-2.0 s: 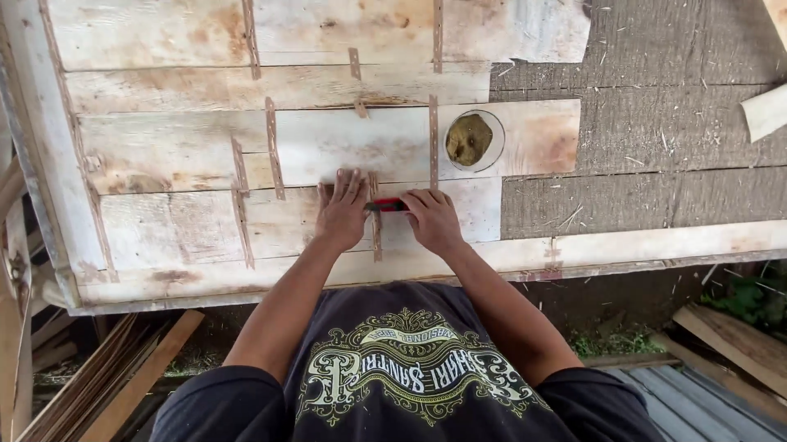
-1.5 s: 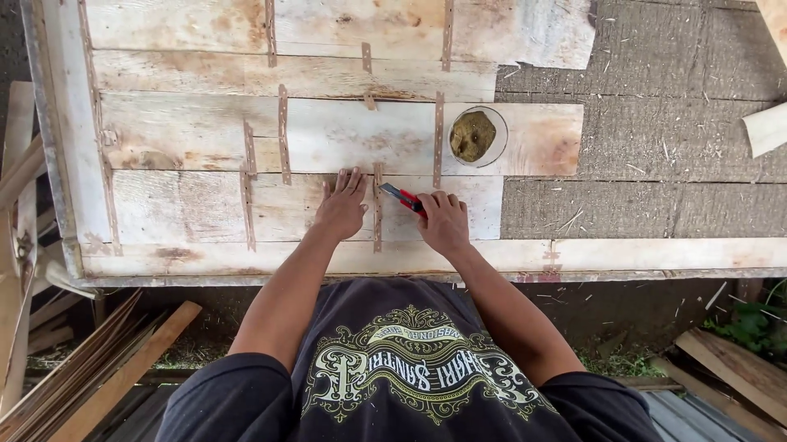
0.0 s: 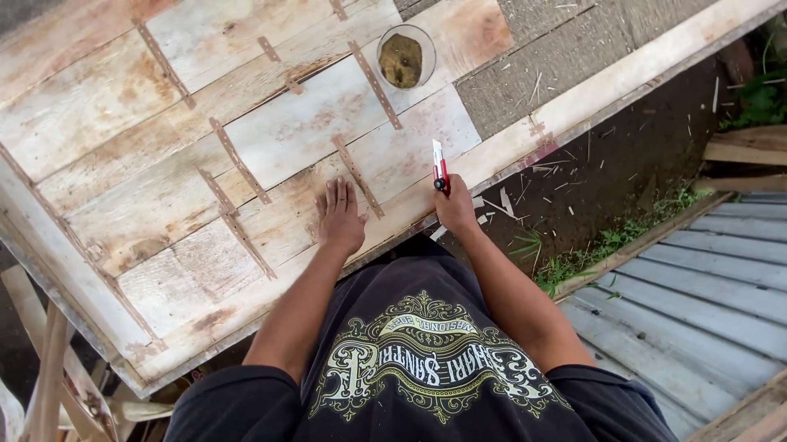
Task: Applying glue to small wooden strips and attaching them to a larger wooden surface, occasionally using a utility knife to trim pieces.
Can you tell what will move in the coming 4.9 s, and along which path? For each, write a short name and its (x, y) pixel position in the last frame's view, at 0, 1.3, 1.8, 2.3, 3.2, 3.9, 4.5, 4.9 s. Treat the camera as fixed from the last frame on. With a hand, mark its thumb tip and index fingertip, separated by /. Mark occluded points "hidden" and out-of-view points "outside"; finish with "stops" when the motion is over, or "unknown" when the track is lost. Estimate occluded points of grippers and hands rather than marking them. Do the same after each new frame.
red utility knife: (440, 169) (536, 73) (553, 73) (655, 171) (571, 6) outside outside outside
left hand: (366, 214)/(349, 184) (511, 166)/(489, 147) (536, 143)/(512, 126) (566, 144)/(557, 119) (535, 89)/(504, 79) (559, 58)/(526, 55) (540, 35)/(506, 35) outside
right hand: (435, 192)/(439, 183) (529, 93)/(539, 94) (546, 87)/(549, 94) (636, 161)/(646, 167) (561, 28)/(575, 14) (566, 15)/(568, 7) outside outside

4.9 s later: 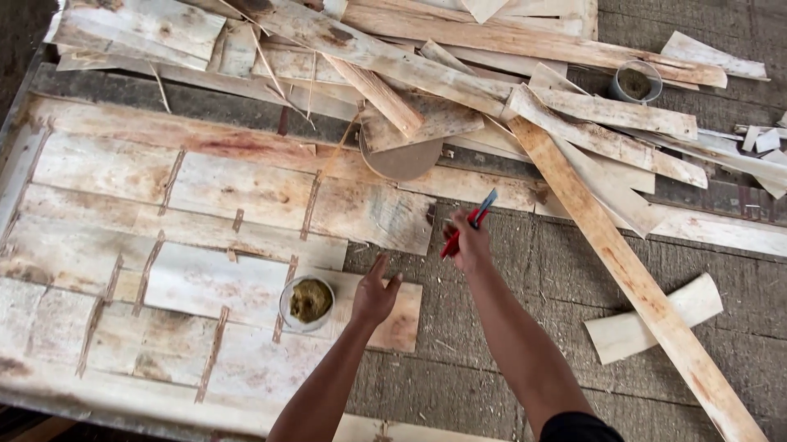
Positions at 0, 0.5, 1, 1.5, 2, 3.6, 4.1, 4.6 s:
red utility knife: (471, 221) (461, 134) (492, 227) (531, 399) (535, 379) (534, 342) (537, 329) (544, 357)
short stained veneer piece: (422, 120) (416, 120) (446, 200) (478, 334) (477, 335) (469, 325) (460, 332) (457, 329)
left hand: (398, 272)/(386, 253) (386, 239)/(380, 226) (400, 278)/(393, 264) (413, 362)/(405, 348) (459, 424)/(452, 400) unknown
right hand: (453, 215)/(457, 213) (442, 133)/(448, 130) (467, 222)/(480, 221) (507, 384)/(515, 386) (518, 375)/(529, 373) (520, 332)/(523, 337) (520, 325)/(524, 322) (526, 355)/(531, 355)

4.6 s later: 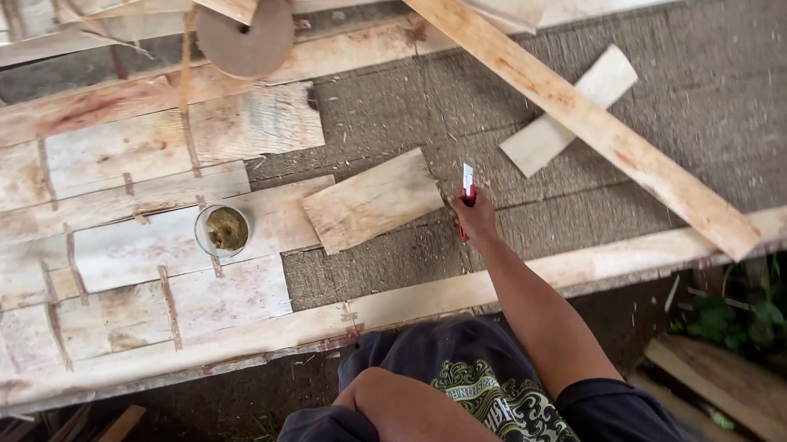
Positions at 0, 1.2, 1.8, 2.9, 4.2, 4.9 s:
red utility knife: (467, 194) (548, 188) (553, 171) (535, 153) (539, 158) (457, 222)
short stained veneer piece: (373, 200) (385, 202) (395, 201) (392, 199) (394, 198) (377, 201)
pale veneer strip: (568, 110) (568, 110) (575, 111) (562, 101) (533, 117) (425, 188)
right hand: (450, 199)/(457, 198) (532, 178)/(542, 186) (543, 160)/(548, 169) (529, 139)/(535, 148) (530, 146)/(532, 141) (454, 236)/(450, 225)

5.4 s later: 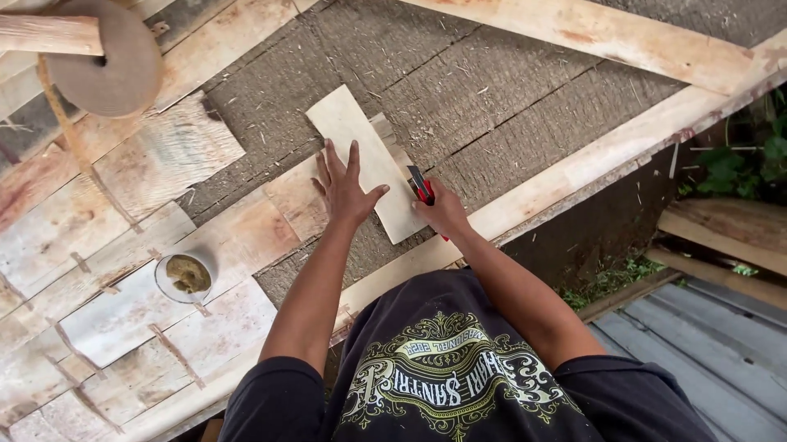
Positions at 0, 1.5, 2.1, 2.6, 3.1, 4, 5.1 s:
red utility knife: (423, 192) (424, 198) (421, 201) (432, 203) (427, 172) (416, 163) (395, 149)
left hand: (386, 186)/(353, 143) (394, 189)/(367, 134) stops
right hand: (416, 203)/(423, 181) (422, 212)/(428, 208) (419, 214)/(431, 210) (423, 211)/(433, 210) (419, 168)/(423, 172) (405, 169)/(417, 164) (392, 167)/(400, 165)

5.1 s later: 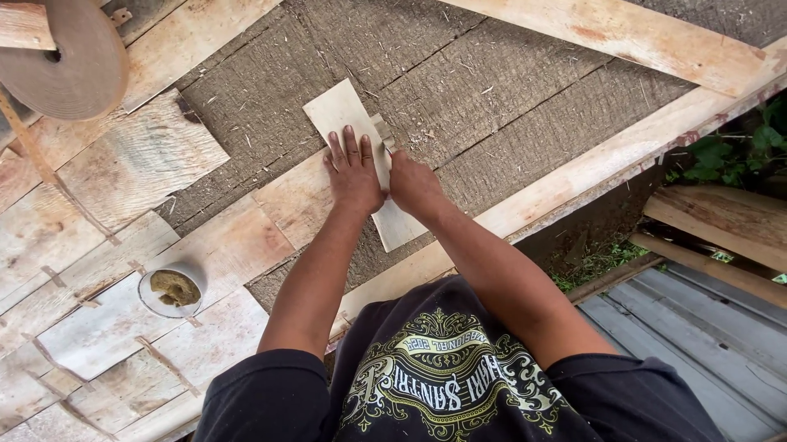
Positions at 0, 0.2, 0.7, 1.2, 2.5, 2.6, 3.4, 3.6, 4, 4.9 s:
red utility knife: (392, 153) (403, 179) (419, 201) (381, 135) (409, 170) (395, 149) (381, 139) (392, 159) (411, 196) (379, 135)
right hand: (390, 174)/(398, 171) (406, 196)/(411, 196) (421, 215)/(430, 213) (379, 150)/(389, 150) (405, 184)/(416, 184) (392, 164)/(403, 163) (388, 157)/(392, 157) (396, 178)/(400, 170) (413, 210)/(420, 208) (381, 149)/(388, 150)

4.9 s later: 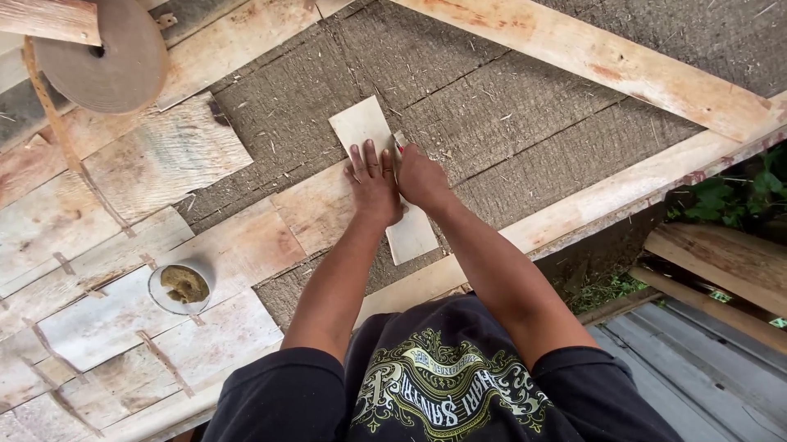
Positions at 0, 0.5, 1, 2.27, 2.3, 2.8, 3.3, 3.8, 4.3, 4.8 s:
red utility knife: (401, 150) (420, 196) (434, 217) (416, 183) (416, 182) (418, 191) (430, 219) (417, 188) (427, 209) (433, 206)
right hand: (402, 163)/(408, 165) (426, 212)/(428, 210) (435, 230)/(443, 228) (411, 204)/(420, 196) (412, 202)/(419, 195) (420, 207)/(420, 207) (433, 236)/(433, 236) (420, 204)/(423, 202) (429, 228)/(428, 228) (433, 220)/(435, 221)

